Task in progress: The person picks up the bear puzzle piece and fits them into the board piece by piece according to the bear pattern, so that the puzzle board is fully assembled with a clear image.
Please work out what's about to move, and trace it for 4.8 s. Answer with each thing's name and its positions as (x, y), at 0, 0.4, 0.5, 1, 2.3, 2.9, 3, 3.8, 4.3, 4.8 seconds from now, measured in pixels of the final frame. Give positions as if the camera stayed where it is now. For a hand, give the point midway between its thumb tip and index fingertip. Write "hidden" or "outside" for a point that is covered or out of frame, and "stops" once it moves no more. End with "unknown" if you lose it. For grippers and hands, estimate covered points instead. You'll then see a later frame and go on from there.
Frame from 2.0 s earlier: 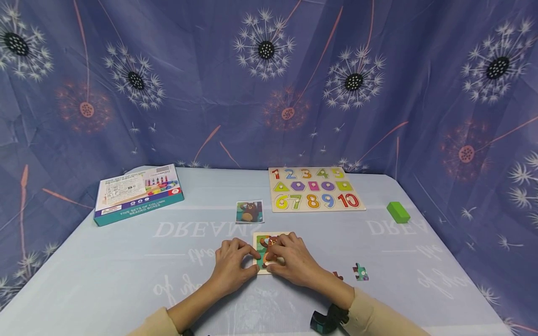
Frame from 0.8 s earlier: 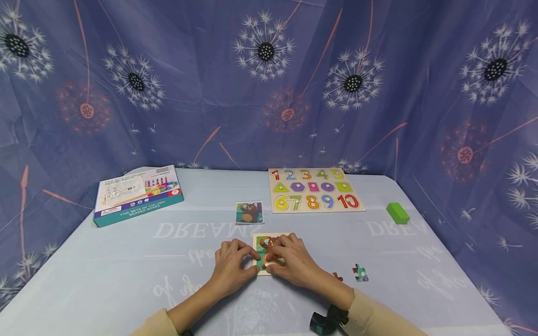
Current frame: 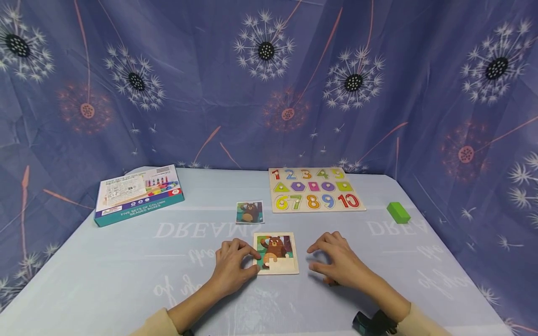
orange and brown bear belly puzzle piece: (330, 281) (330, 281) (330, 281) (333, 278) (310, 261) (285, 258) (282, 258) (276, 261) stops
right hand: (310, 264) (328, 275) (331, 278) (338, 283) (315, 266) (290, 262) (287, 262) (281, 265) stops

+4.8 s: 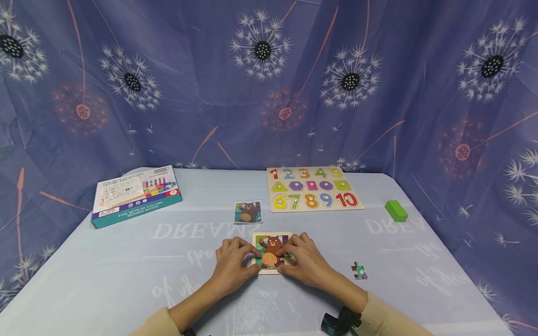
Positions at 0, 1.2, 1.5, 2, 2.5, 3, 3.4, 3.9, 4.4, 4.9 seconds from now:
right hand: (277, 267) (278, 267) (278, 266) (279, 268) (279, 268) (279, 268) (279, 268) (296, 263) (329, 263) (355, 271)

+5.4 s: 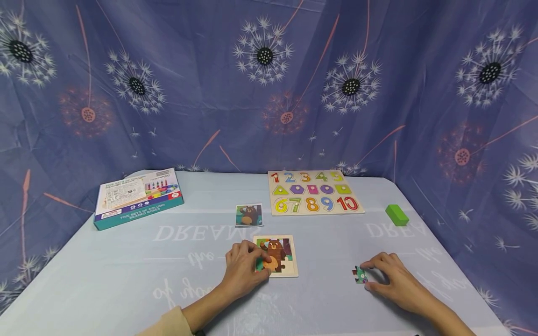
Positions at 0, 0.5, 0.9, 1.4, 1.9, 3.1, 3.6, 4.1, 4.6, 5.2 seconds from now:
teal and brown corner puzzle piece with white spot: (360, 274) (360, 275) (356, 272) (327, 262) (303, 256) (290, 264) stops
left hand: (269, 271) (269, 271) (269, 270) (269, 270) (269, 270) (269, 270) (273, 268) (284, 269) stops
right hand: (364, 281) (365, 281) (361, 278) (333, 268) (308, 263) (291, 271) stops

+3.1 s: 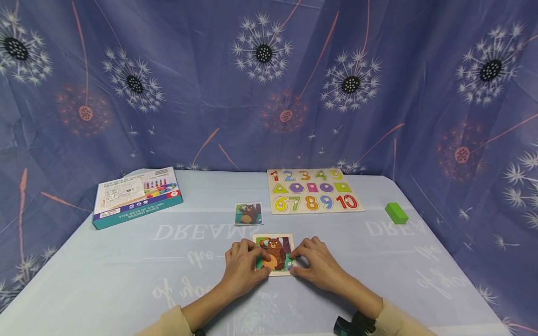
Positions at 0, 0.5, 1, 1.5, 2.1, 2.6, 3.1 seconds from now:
left hand: (269, 269) (273, 267) (283, 268) (283, 269) (283, 269) (279, 265) unknown

